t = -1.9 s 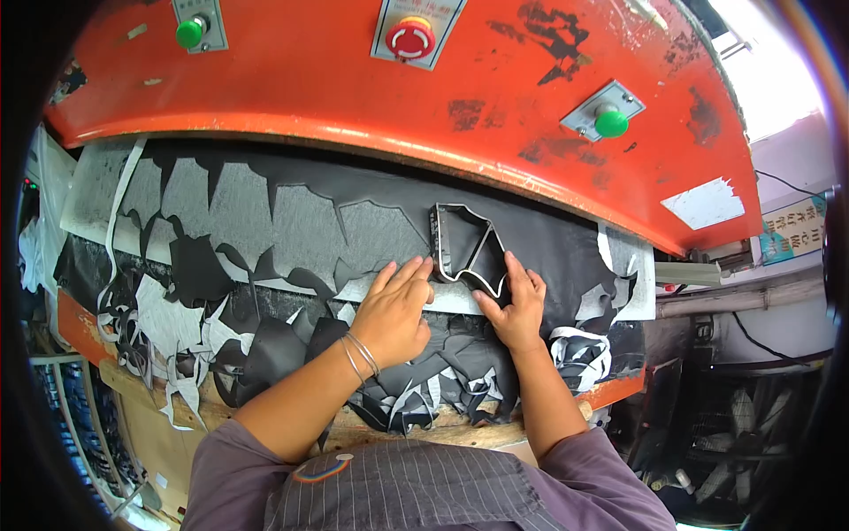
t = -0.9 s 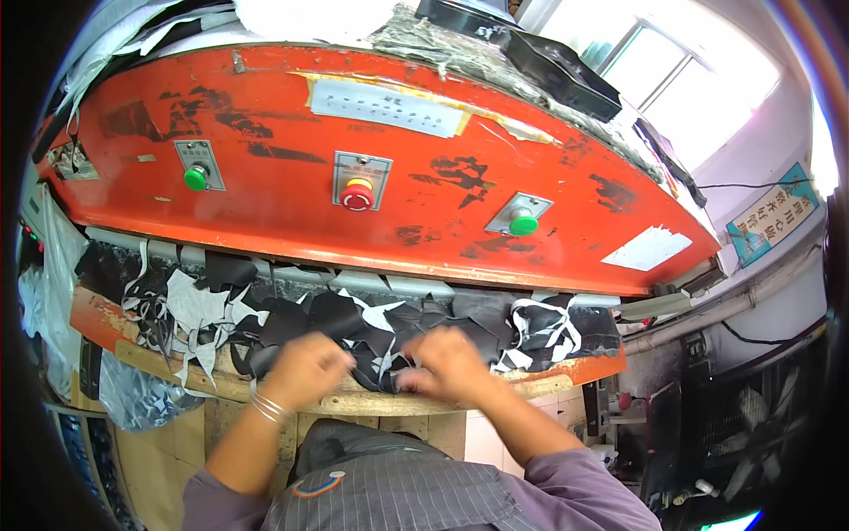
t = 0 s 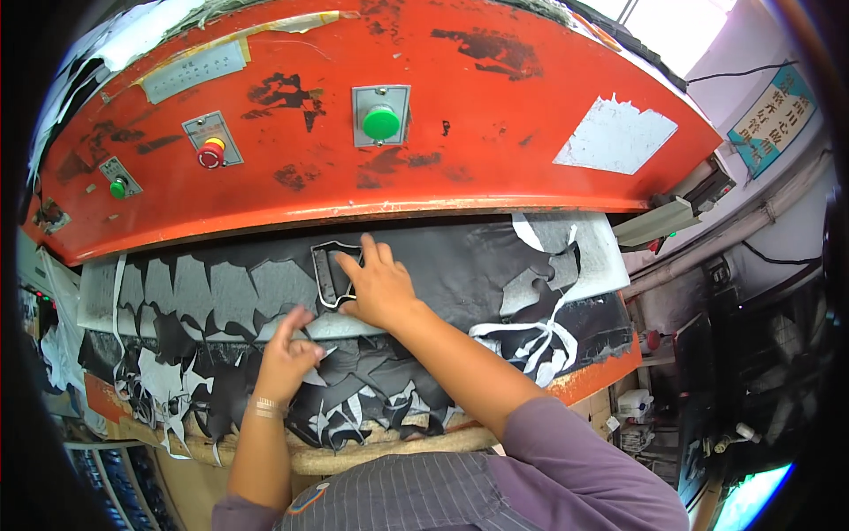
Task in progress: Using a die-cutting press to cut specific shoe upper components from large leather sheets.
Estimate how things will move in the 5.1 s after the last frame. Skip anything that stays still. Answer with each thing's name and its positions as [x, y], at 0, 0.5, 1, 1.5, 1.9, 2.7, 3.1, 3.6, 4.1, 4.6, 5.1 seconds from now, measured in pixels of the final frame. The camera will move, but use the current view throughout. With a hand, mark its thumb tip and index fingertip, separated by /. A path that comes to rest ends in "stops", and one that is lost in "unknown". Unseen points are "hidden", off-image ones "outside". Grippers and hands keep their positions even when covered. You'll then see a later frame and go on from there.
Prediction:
metal cutting die with Y-shaped brace: [338, 272] [384, 311] [418, 266] [426, 272] [422, 273] hidden hidden [420, 259] [397, 267] [455, 288] [468, 249]
sliding press table with wooden handle: [358, 365] [358, 365] [358, 365] [358, 365] [358, 365] [358, 365] [335, 371] [361, 359] [387, 365] stops
cut leather piece with pale backing: hidden [353, 329] [383, 406] [335, 389] stops
cut leather piece with pale backing: hidden hidden hidden hidden hidden hidden hidden hidden hidden [431, 340] [443, 401]
left hand: [318, 352]/[300, 311] [351, 335]/[354, 323] [361, 416]/[362, 400] [382, 323]/[364, 273] [392, 320]/[368, 275] [89, 246]/[101, 255] [329, 443]/[323, 437] [349, 441]/[343, 437] [382, 317]/[347, 270] [423, 365]/[420, 359] [443, 386]/[433, 341]
right hand: [342, 305]/[346, 260] [407, 345]/[399, 306] [433, 297]/[427, 264] [461, 309]/[465, 255] unknown

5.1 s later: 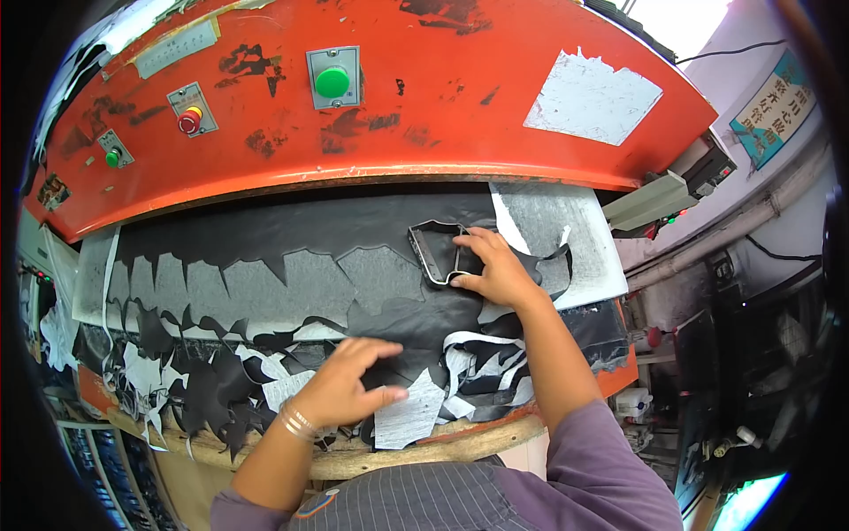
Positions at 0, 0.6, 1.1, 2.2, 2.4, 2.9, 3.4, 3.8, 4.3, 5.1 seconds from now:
metal cutting die with Y-shaped brace: [442, 252] [450, 258] [449, 256] [464, 279] [460, 271] [461, 277] [415, 417] [410, 412] stops
metal cutting die with parallel crossbars: outside outside outside outside outside outside outside outside outside [462, 266]
sliding press table with wooden handle: [352, 372] [352, 372] [352, 372] [304, 389] [306, 383] [363, 375] stops
cut leather piece with pale backing: [409, 414] [409, 414] [409, 414] [409, 414] [409, 414] [432, 436] [318, 454] [248, 396] [238, 390] [238, 390]
left hand: [405, 401]/[398, 351] [432, 316]/[420, 296] [431, 317]/[422, 298] [337, 463]/[343, 446] [345, 460]/[346, 441] [421, 436]/[418, 411] [317, 437]/[311, 423] [255, 384]/[246, 370] [227, 384]/[199, 355] [432, 319]/[406, 276]
right hand: [458, 287]/[459, 242] [489, 299]/[491, 250] [489, 295]/[490, 249] [473, 284]/[491, 260] [479, 295]/[498, 258] [473, 312]/[469, 262] [449, 427]/[420, 393] outside outside [483, 305]/[486, 253]

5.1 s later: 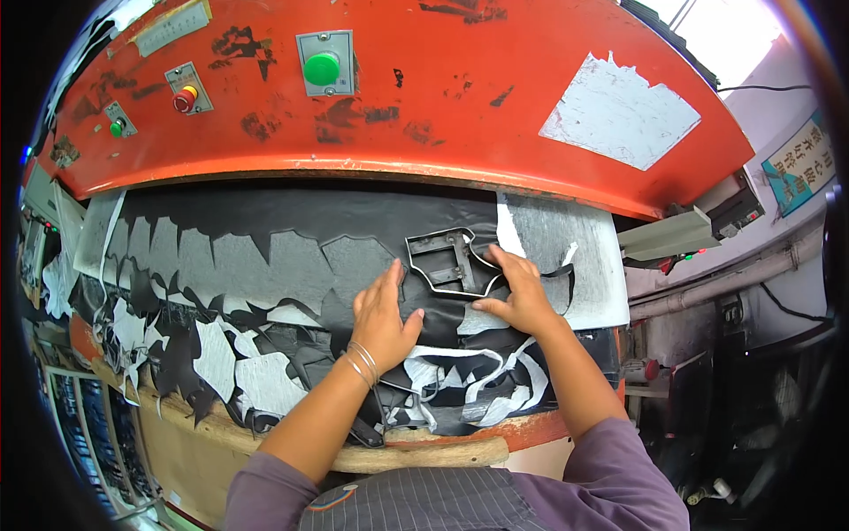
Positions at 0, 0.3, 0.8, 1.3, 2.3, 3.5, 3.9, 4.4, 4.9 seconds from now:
metal cutting die with parallel crossbars: [451, 263] [453, 259] [463, 256] [463, 262] [444, 260] hidden hidden [437, 238] [428, 270]
sliding press table with wooden handle: [332, 358] [332, 358] [332, 358] [332, 358] [332, 358] [332, 358] [319, 332] [336, 325] [304, 325]
left hand: [416, 313]/[396, 264] [418, 314]/[399, 260] [404, 306]/[395, 280] [413, 309]/[408, 287] [383, 264]/[394, 243] [79, 175]/[77, 185] [293, 425]/[292, 412] [319, 430]/[311, 417] [399, 285]/[392, 230]
right hand: [474, 307]/[486, 254] [485, 301]/[488, 246] [478, 240]/[489, 236] [480, 279]/[511, 266] [477, 308]/[487, 257] [301, 191]/[333, 173] [416, 458]/[427, 426] [428, 429]/[428, 390] [433, 319]/[438, 253]

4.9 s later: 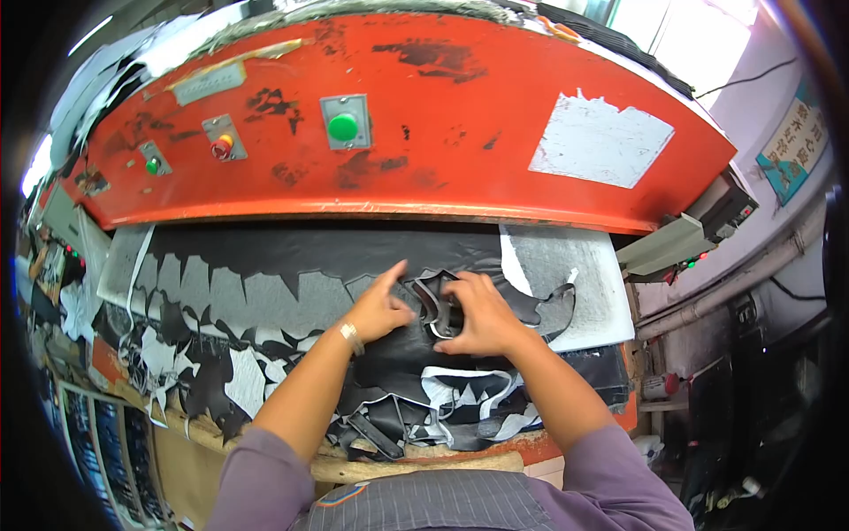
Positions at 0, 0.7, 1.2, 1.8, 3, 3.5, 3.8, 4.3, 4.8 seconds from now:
metal cutting die with parallel crossbars: [439, 303] [509, 333] outside hidden hidden hidden hidden hidden hidden
bunch of cut leather pieces: hidden [485, 338] [295, 371] [198, 353] [158, 321] [159, 301] [235, 374] [236, 400] [188, 512]
left hand: [415, 316]/[407, 268] [479, 356]/[477, 340] [292, 391]/[284, 389] [200, 377]/[189, 370] [157, 330]/[161, 320] [154, 313]/[153, 294] [222, 375]/[216, 353] [216, 416]/[220, 418] [192, 522]/[188, 520]
right hand: [445, 345]/[448, 288] [524, 384]/[518, 305] outside [369, 261]/[339, 225] [349, 427]/[356, 382] [273, 396]/[272, 376] [272, 361]/[276, 344] [262, 381]/[255, 366] [464, 222]/[474, 199]

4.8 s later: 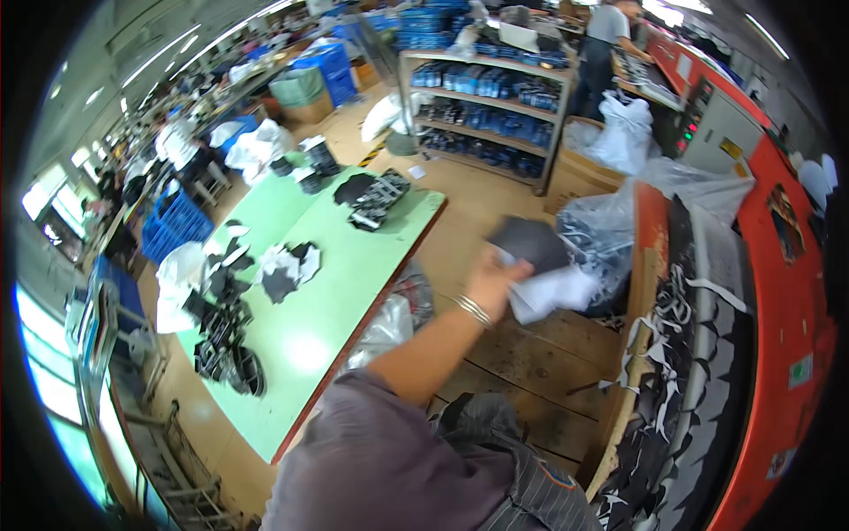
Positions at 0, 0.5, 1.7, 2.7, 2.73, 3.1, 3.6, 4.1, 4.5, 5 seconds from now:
metal cutting die with Y-shaped brace: [573, 528] [573, 528] [573, 528] [567, 530] [566, 530] outside [588, 530] [709, 306] [710, 294] [710, 290]
large black leather sheet: [727, 378] [727, 378] [707, 430] [680, 460] [688, 458] [696, 414] stops
left hand: [529, 265]/[520, 247] [364, 215]/[371, 212] [725, 250]/[718, 232] [705, 425]/[720, 418] [693, 447]/[710, 442] [593, 485]/[605, 492] [641, 326]/[652, 331] [700, 273]/[713, 269] [698, 269]/[715, 260] [697, 267]/[714, 262]
right hand: outside outside outside [615, 486]/[630, 484] [605, 484]/[621, 479] outside outside [721, 312]/[719, 318] [701, 296]/[719, 311] [698, 292]/[722, 306]

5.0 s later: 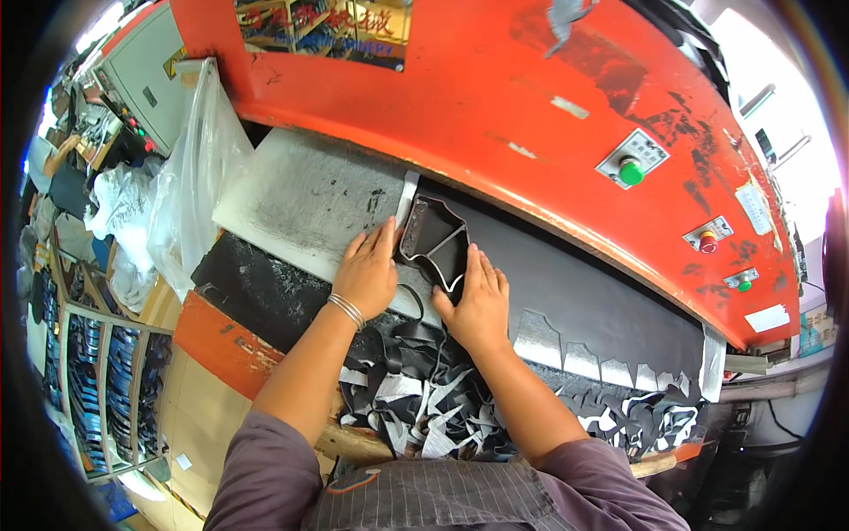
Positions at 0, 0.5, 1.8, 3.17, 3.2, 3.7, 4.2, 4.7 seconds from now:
metal cutting die with Y-shaped brace: [435, 243] hidden [439, 248] [495, 261] [494, 261] [490, 275] hidden hidden
sliding press table with wooden handle: [451, 365] [451, 365] [451, 365] [451, 365] [451, 365] [451, 365] [451, 365] [463, 325]
left hand: [390, 263]/[388, 218] [593, 305]/[587, 295] [414, 377]/[415, 350] [450, 303]/[454, 255] [448, 302]/[452, 254] [446, 294]/[439, 243] [588, 341]/[549, 345] [421, 436]/[407, 433]
right hand: [439, 291]/[479, 246] [738, 340]/[746, 336] [441, 294]/[462, 254] [495, 313]/[532, 270] [495, 312]/[531, 269] [543, 317]/[582, 283] [729, 371]/[744, 364] [477, 465]/[483, 447]

